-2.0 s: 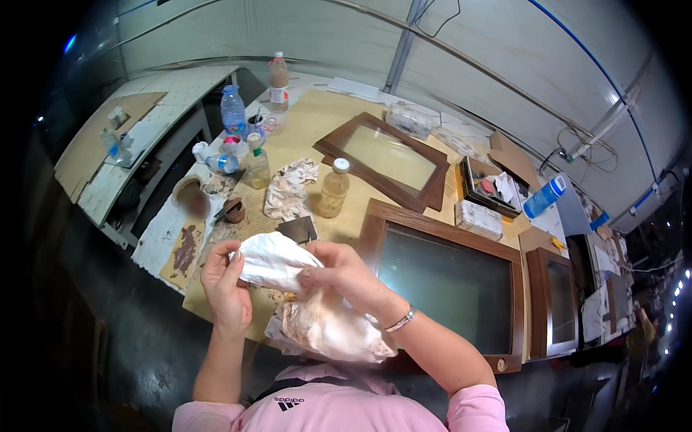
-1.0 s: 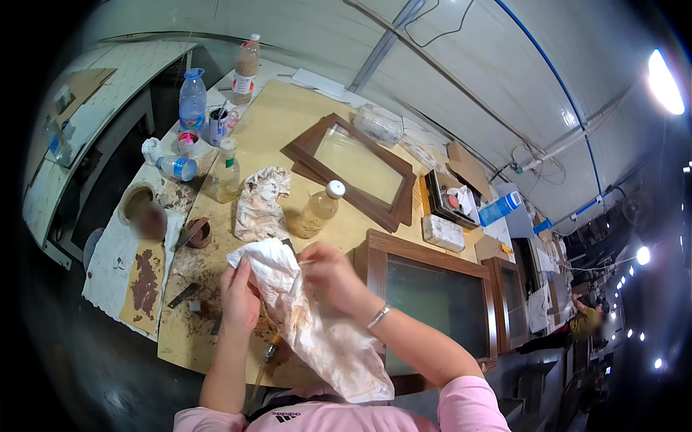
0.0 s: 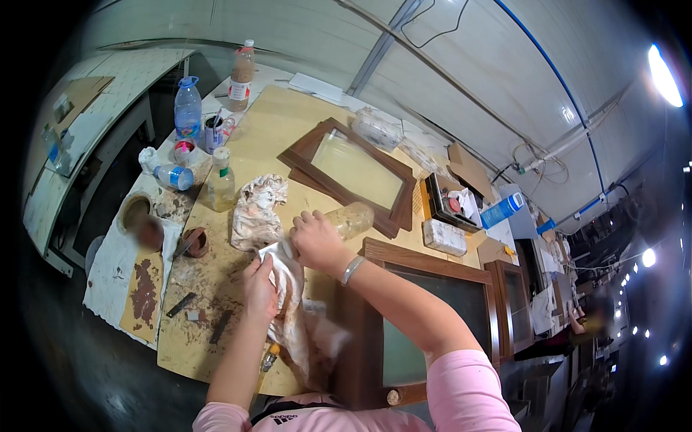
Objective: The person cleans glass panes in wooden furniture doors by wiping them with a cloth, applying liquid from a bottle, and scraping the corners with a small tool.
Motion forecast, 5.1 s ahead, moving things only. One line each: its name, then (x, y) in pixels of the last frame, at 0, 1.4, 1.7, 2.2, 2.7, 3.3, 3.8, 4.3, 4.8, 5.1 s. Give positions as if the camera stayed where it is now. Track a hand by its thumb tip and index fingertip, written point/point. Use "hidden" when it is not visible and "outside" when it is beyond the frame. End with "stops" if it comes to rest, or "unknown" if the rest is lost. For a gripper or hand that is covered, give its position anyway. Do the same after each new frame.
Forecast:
stained white cloth: (294, 308) (350, 274) (354, 280) (379, 287) (363, 329) (383, 338) (384, 336) (388, 323) (392, 260) (396, 259)
large wooden door with glass pane: (430, 322) (421, 328) (421, 328) (430, 328) (428, 329) (436, 331) (402, 322) (411, 322) (418, 327) (422, 326)
left hand: (268, 255)/(276, 245) (352, 290)/(374, 277) (349, 301)/(368, 288) (372, 332)/(387, 320) (370, 369)/(392, 364) (379, 368)/(401, 364) (383, 370)/(404, 367) (419, 327)/(433, 327) (402, 273)/(422, 273) (404, 274)/(418, 272)
right hand: (298, 249)/(300, 240) (401, 237)/(407, 244) (407, 246)/(411, 261) (406, 245)/(409, 259) (406, 243)/(408, 255) (420, 245)/(420, 247) (483, 298)/(481, 311) stops

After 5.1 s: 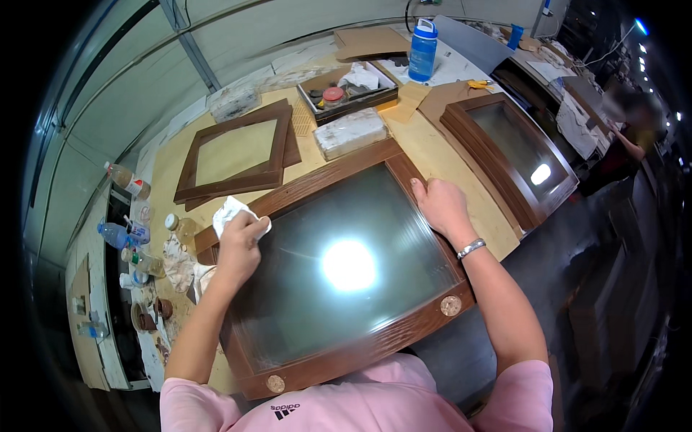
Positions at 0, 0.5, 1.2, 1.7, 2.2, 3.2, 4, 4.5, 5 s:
stained white cloth: (225, 232) (238, 229) (285, 275) (288, 265) (293, 272) (286, 274) (258, 267) (185, 287) (202, 290)
left hand: (256, 234)/(271, 220) (315, 199)/(335, 187) (399, 261)/(424, 250) (399, 240)/(419, 231) (399, 284)/(422, 275) (365, 312)/(392, 304) (293, 293)/(307, 284) (199, 253)/(205, 235) (202, 251)/(210, 238)

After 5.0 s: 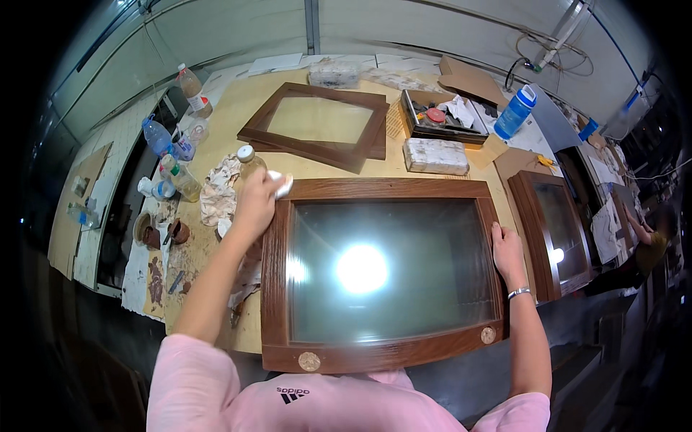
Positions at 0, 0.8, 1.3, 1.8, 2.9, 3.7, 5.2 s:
stained white cloth: (254, 232) (241, 284) (247, 288) (249, 322) (289, 240) (244, 277) (275, 241)
large wooden door with glass pane: (389, 270) (398, 261) (392, 260) (385, 267) (403, 276) (393, 276) (385, 278)
left hand: (274, 195)/(289, 187) (267, 301)/(289, 290) (281, 312)/(305, 307) (262, 366)/(276, 360) (316, 257)/(327, 252) (228, 248)/(229, 241) (214, 272)/(212, 262)
right hand: (497, 223)/(497, 240) (502, 221)/(505, 239) (496, 231)/(501, 232) (383, 354)/(390, 343) (385, 347)/(386, 342) (398, 357)/(401, 336) (421, 365)/(429, 348)

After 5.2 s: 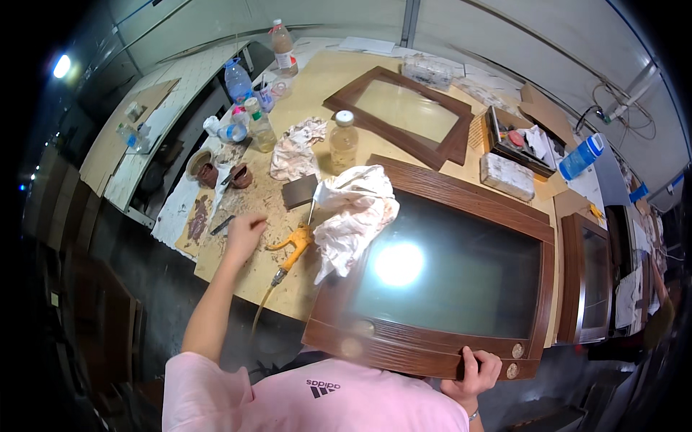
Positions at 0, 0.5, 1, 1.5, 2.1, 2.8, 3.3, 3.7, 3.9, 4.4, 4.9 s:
large wooden door with glass pane: (443, 272) (445, 275) (467, 281) (479, 275) (474, 278) (474, 277) (481, 273) stops
small flat metal scraper blade: hidden (252, 237) (450, 275) (525, 296) (525, 295) (266, 195) (517, 334) (530, 338) (521, 350) stops
left hand: (263, 226)/(263, 216) (245, 244)/(245, 233) (442, 275)/(463, 271) (509, 292)/(522, 293) (513, 298)/(520, 297) (272, 217)/(278, 207) (514, 331)/(524, 330) (521, 336)/(529, 337) (514, 343)/(524, 344) stops
right hand: (452, 364)/(466, 349) (444, 369)/(467, 350) (472, 370)/(479, 346) (465, 370)/(473, 345) (465, 369)/(468, 347) (469, 368)/(470, 346) (471, 352)/(480, 333) (449, 361)/(462, 344) (446, 362)/(454, 346) (442, 363)/(450, 350) (441, 363)/(449, 351)

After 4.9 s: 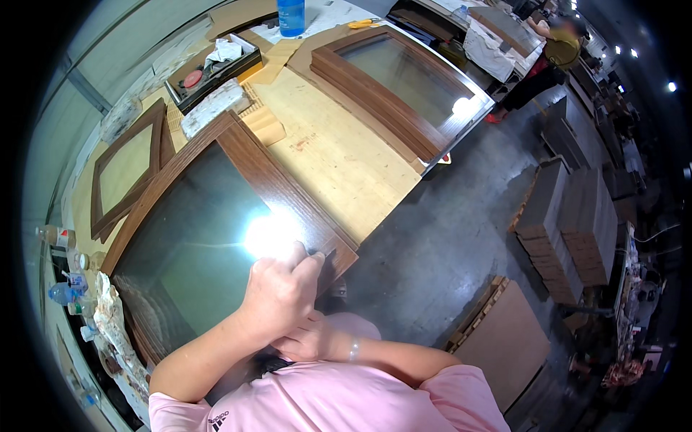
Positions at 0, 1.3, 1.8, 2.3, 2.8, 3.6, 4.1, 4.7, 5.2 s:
stained white cloth: (110, 319) (110, 319) (110, 319) (110, 319) (133, 354) (120, 366) (105, 353) (111, 348) (103, 349)
large wooden door with glass pane: (205, 246) (208, 248) (207, 257) stops
small flat metal scraper blade: (329, 256) (326, 257) (104, 347) (134, 373) (155, 388) stops
left hand: (310, 271)/(315, 262) (315, 286)/(324, 268) (116, 355)/(108, 347) (156, 366)/(150, 360) (147, 364)/(148, 363) (115, 348)/(111, 345) (94, 354)/(99, 357) (107, 336)/(102, 331) (101, 340)/(101, 336)
right hand: (279, 343)/(263, 334) (280, 346)/(266, 337) (295, 330)/(272, 323) (217, 342)/(207, 338) (123, 311)/(125, 310) (88, 331)/(100, 337) (89, 312)/(95, 307) (101, 336)/(99, 330) (79, 327)/(82, 322)

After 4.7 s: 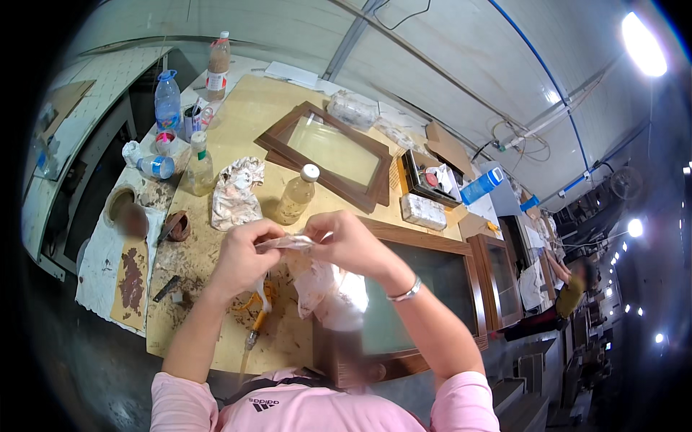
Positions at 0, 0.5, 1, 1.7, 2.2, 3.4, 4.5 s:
stained white cloth: (322, 279) (290, 260) (293, 260) (294, 261) (267, 236) (277, 236) (321, 241)
white-capped bottle of yellowish liquid: (297, 195) (297, 195) (297, 195) (297, 195) (298, 196) (344, 183) (338, 194)
left hand: (283, 250)/(286, 241) (240, 230)/(246, 229) (258, 302)/(264, 284) (290, 262)/(294, 253) (258, 237)/(265, 224) (269, 234)/(277, 215) (307, 243)/(311, 219)
right hand: (307, 252)/(312, 246) (314, 218)/(331, 226) (313, 229)/(315, 218) (311, 219)/(308, 218) (290, 187)/(300, 180) (298, 206)/(303, 202) (366, 213)/(374, 196)

